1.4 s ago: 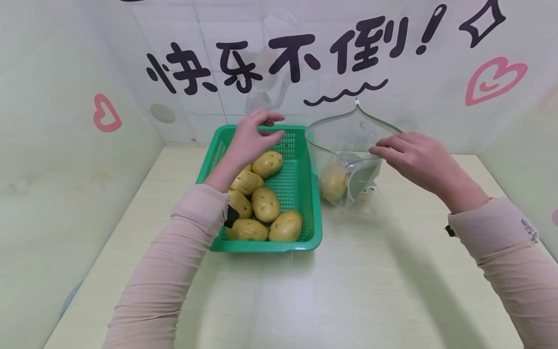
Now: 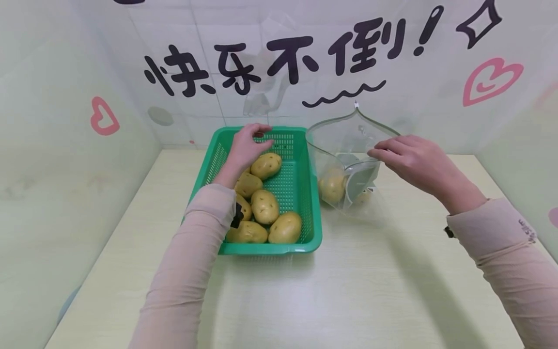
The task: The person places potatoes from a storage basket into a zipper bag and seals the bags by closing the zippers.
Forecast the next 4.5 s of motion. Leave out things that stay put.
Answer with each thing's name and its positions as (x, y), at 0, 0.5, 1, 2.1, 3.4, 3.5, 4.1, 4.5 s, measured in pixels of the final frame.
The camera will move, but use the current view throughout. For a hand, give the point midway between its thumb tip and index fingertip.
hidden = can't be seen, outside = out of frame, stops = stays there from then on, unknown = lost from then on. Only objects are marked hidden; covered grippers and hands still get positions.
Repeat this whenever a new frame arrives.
yellow oval potato: (266, 166) (266, 166) (266, 166) (266, 166) (270, 165) (273, 166) (278, 169) (279, 170)
left hand: (264, 135) (262, 143) (260, 151) (264, 157) (261, 161) (263, 161) (268, 167) (270, 168)

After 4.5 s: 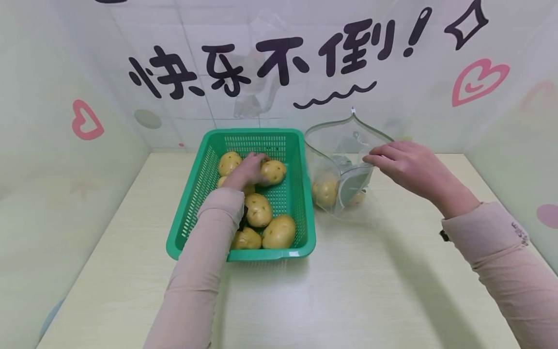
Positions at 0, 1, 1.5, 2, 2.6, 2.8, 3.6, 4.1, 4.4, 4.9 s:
yellow oval potato: (271, 173) (268, 165) (265, 150) (262, 135) (275, 122) (281, 118) (307, 112) (329, 123) (334, 125) (336, 128)
left hand: (261, 171) (259, 164) (254, 150) (251, 135) (263, 122) (269, 118) (294, 112) (316, 120) (322, 124) (325, 127)

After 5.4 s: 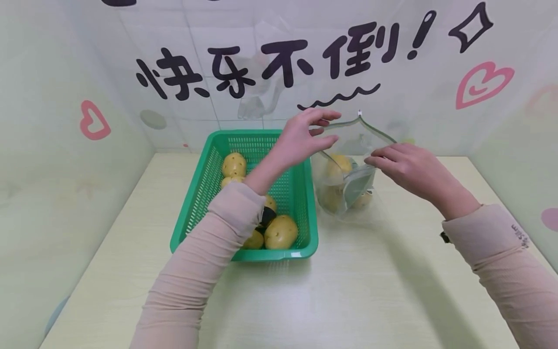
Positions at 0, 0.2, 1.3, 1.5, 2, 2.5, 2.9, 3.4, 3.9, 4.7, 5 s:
left hand: (332, 128) (325, 130) (272, 128) (262, 128) (247, 136) (242, 144) (237, 151) (231, 157) (231, 160) stops

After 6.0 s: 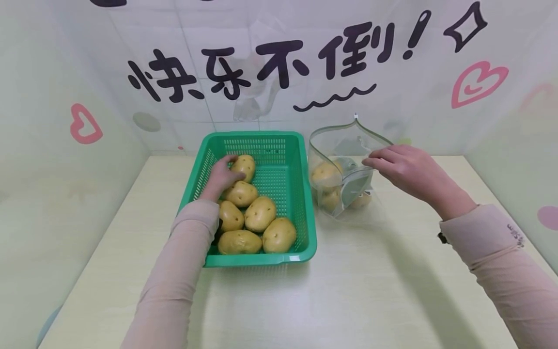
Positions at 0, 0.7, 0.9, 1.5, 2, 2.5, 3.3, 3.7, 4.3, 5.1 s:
yellow potato with dark eyes: (243, 169) (254, 170) (256, 171) (258, 171) (257, 165) (259, 155) (270, 131) (286, 120) (319, 122) (340, 140)
left hand: (233, 163) (243, 167) (244, 167) (247, 166) (246, 161) (246, 151) (253, 128) (267, 119) (300, 120) (323, 136)

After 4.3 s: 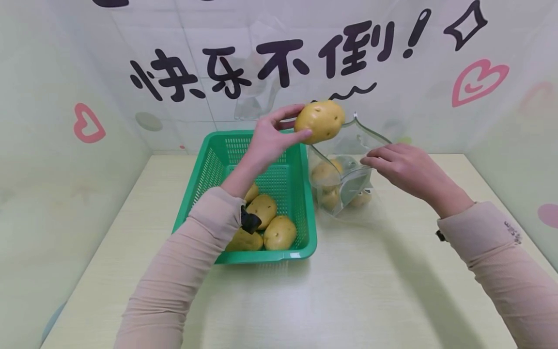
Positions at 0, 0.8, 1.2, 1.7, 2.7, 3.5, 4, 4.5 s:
yellow potato with dark eyes: (319, 121) (340, 138) hidden hidden hidden hidden hidden hidden
left hand: (300, 119) (323, 135) (319, 134) (307, 152) (285, 189) (275, 212) (275, 226) (273, 229)

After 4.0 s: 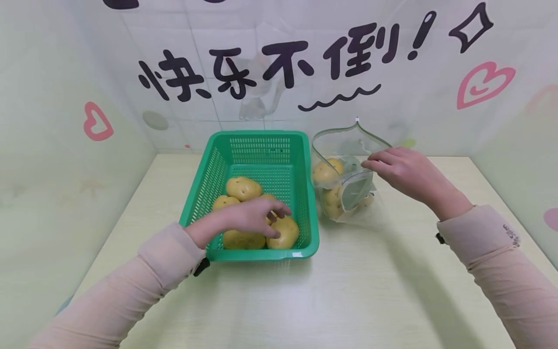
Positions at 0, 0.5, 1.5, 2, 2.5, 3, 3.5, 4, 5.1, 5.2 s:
smooth yellow potato: (282, 233) (282, 233) (284, 233) (283, 232) (283, 232) (284, 231) (283, 230) (284, 227) (281, 199) (282, 196)
left hand: (278, 225) (276, 228) (280, 232) (279, 232) (279, 227) (280, 224) (282, 229) (281, 224) (276, 193) (276, 190)

